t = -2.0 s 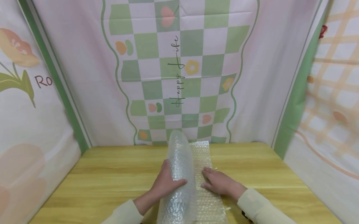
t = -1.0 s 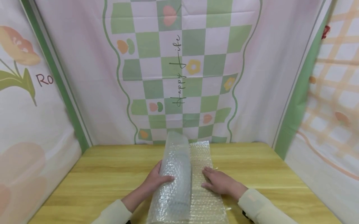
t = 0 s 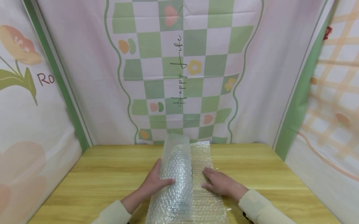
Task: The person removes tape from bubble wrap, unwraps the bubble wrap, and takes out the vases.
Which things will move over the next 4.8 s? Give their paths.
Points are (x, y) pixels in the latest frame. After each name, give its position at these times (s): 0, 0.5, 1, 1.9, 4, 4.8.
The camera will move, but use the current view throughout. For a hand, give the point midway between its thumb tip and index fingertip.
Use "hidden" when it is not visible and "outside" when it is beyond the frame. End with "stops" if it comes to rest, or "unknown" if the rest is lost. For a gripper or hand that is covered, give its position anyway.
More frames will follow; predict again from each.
left hand: (174, 168) (178, 168) (179, 166) (185, 171) (179, 171) (184, 172)

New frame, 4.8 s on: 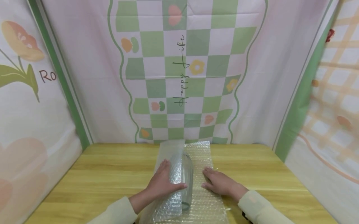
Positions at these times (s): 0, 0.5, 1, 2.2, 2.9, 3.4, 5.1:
clear bubble wrap sheet: (183, 184) (183, 184) hidden (177, 184) (174, 184) (171, 184) (167, 185)

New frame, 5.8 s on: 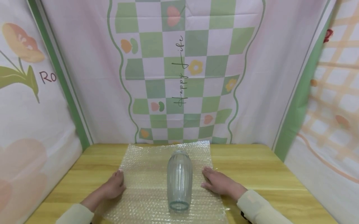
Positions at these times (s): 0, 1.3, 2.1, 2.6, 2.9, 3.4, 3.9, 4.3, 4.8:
right hand: (210, 177) (210, 178) (206, 164) (197, 154) (192, 157) (188, 161) stops

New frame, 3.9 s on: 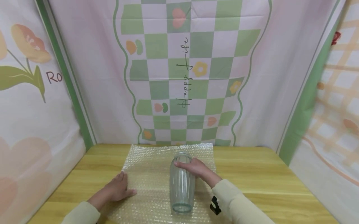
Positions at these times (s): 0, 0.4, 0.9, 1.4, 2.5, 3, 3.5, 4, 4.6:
ribbed glass vase: (182, 183) (182, 183) (182, 183) (189, 178) (222, 154) (243, 152) (265, 155) (276, 160) (277, 163)
right hand: (189, 166) (189, 166) (190, 165) (199, 162) (237, 140) (255, 140) (277, 144) (286, 147) (287, 152)

